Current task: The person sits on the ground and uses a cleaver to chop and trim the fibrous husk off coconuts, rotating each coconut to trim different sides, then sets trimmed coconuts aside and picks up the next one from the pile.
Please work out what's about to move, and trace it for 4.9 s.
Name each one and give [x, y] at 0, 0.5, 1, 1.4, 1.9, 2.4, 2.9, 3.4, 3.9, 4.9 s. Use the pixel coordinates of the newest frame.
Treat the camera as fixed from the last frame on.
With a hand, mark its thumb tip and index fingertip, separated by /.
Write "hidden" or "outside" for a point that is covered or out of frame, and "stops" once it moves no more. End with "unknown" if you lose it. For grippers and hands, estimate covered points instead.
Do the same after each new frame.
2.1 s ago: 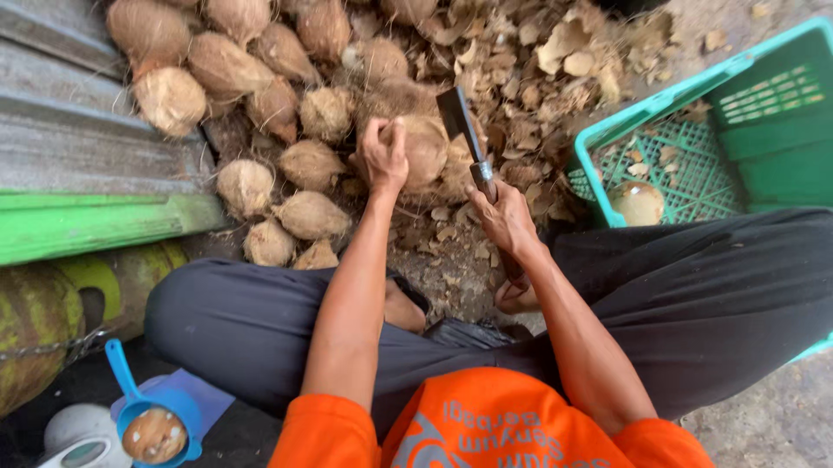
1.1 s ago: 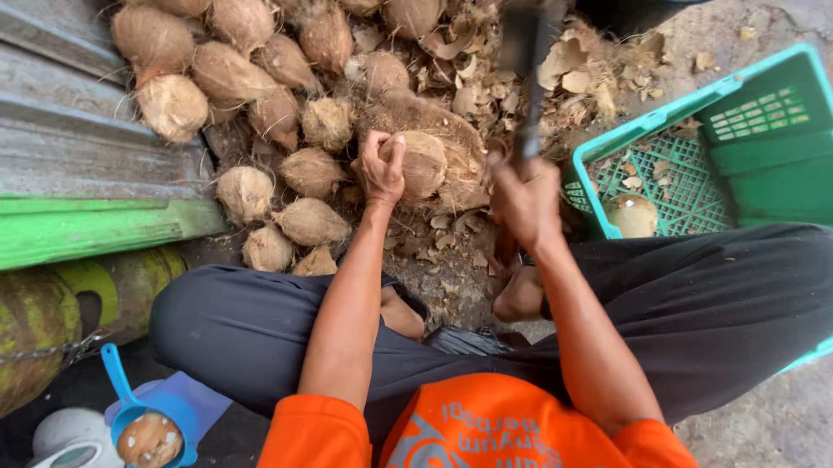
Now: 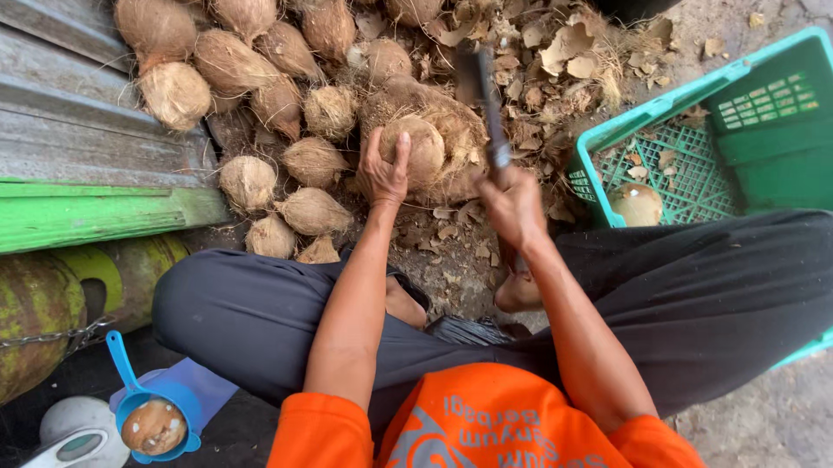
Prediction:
cleaver with wooden handle: [498, 155] [478, 159] [500, 128] stops
brown fibrous coconut: [411, 152] [397, 152] [402, 147] [399, 140] [387, 133] [403, 141] [406, 148] [402, 135] [415, 143] [391, 149]
strip of coconut husk fiber: hidden hidden hidden hidden hidden hidden hidden [427, 171] [447, 186] [430, 292]
left hand: [405, 136]/[381, 125] [373, 139]/[372, 134] [427, 140]/[394, 115] [418, 132]/[389, 110] [401, 107]/[379, 112] [429, 142]/[398, 116] [423, 150]/[407, 117] [429, 131]/[409, 108] [449, 147]/[423, 109] [392, 109]/[374, 127]
right hand: [480, 180]/[492, 205] [469, 190]/[470, 194] [468, 162]/[478, 122] [433, 165]/[433, 157] [438, 283]/[445, 278] unknown

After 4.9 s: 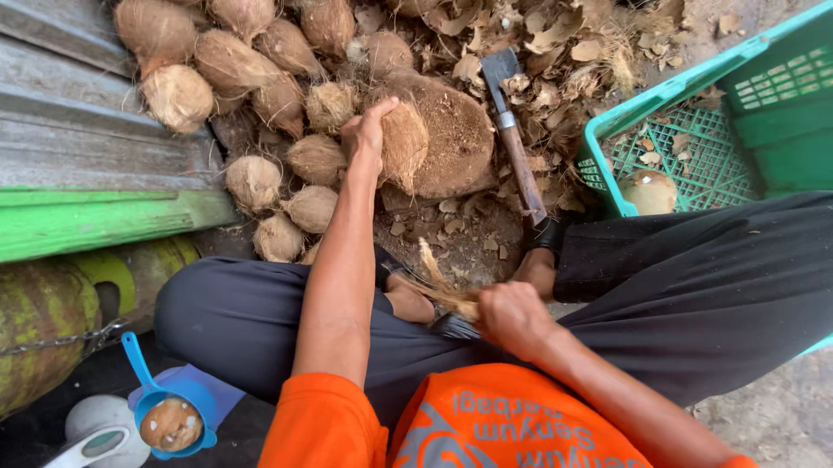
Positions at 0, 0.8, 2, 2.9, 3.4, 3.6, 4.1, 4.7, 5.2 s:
cleaver with wooden handle: [506, 120] [509, 119] [509, 156] [499, 134] [484, 147] [480, 149] [480, 149] [481, 145] [508, 110]
brown fibrous coconut: [396, 142] [403, 151] [402, 148] [398, 151] [410, 160] [405, 166] [403, 147] [408, 147] [419, 135]
left hand: [395, 101]/[377, 120] [400, 119]/[383, 128] [375, 113]/[385, 144] [375, 115]/[383, 137] [396, 127]/[394, 133] [402, 139]/[378, 125] [424, 133]/[387, 120] [408, 123]/[380, 125] [396, 104]/[400, 119]
right hand: [477, 304]/[484, 298] [509, 169]/[525, 137] [476, 176]/[481, 183] [481, 156]/[486, 160] [464, 173]/[466, 138] [444, 175]/[445, 156] [461, 256]/[452, 252] [491, 180]/[509, 143] [495, 163]/[501, 160]

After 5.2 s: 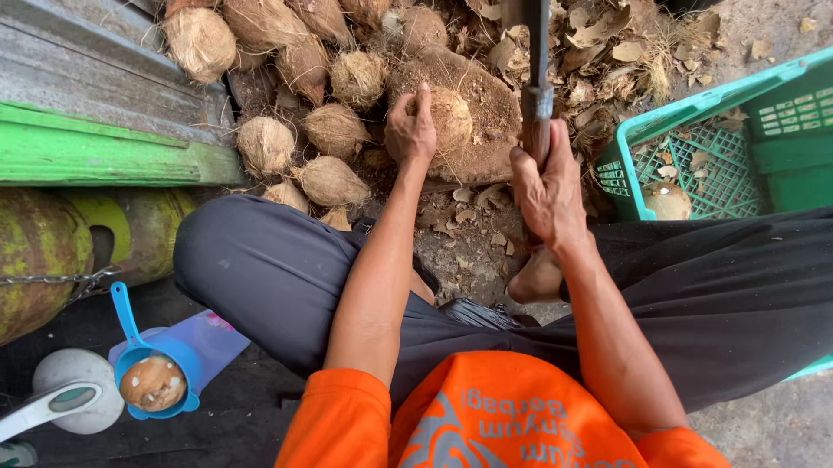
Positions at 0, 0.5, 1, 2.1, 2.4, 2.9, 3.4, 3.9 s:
cleaver with wooden handle: [538, 101] [558, 129] [535, 142] [547, 127] [521, 142] [520, 137] [488, 158] [514, 148]
brown fibrous coconut: [437, 121] [436, 126] [433, 128] [431, 126] [427, 127] [434, 125] [422, 131] [429, 126]
left hand: [420, 85]/[419, 102] [425, 88]/[420, 105] [429, 90]/[421, 105] [416, 87]/[416, 107] [419, 86]/[416, 102] [426, 89]/[420, 104] [411, 90]/[402, 101] [411, 88]/[415, 105]
right hand: [517, 154]/[523, 152] [517, 165]/[523, 173] [506, 166]/[512, 163] [507, 160]/[510, 167] [496, 170]/[503, 186] [489, 170]/[494, 180] [476, 186]/[489, 193] [485, 162]/[490, 180]

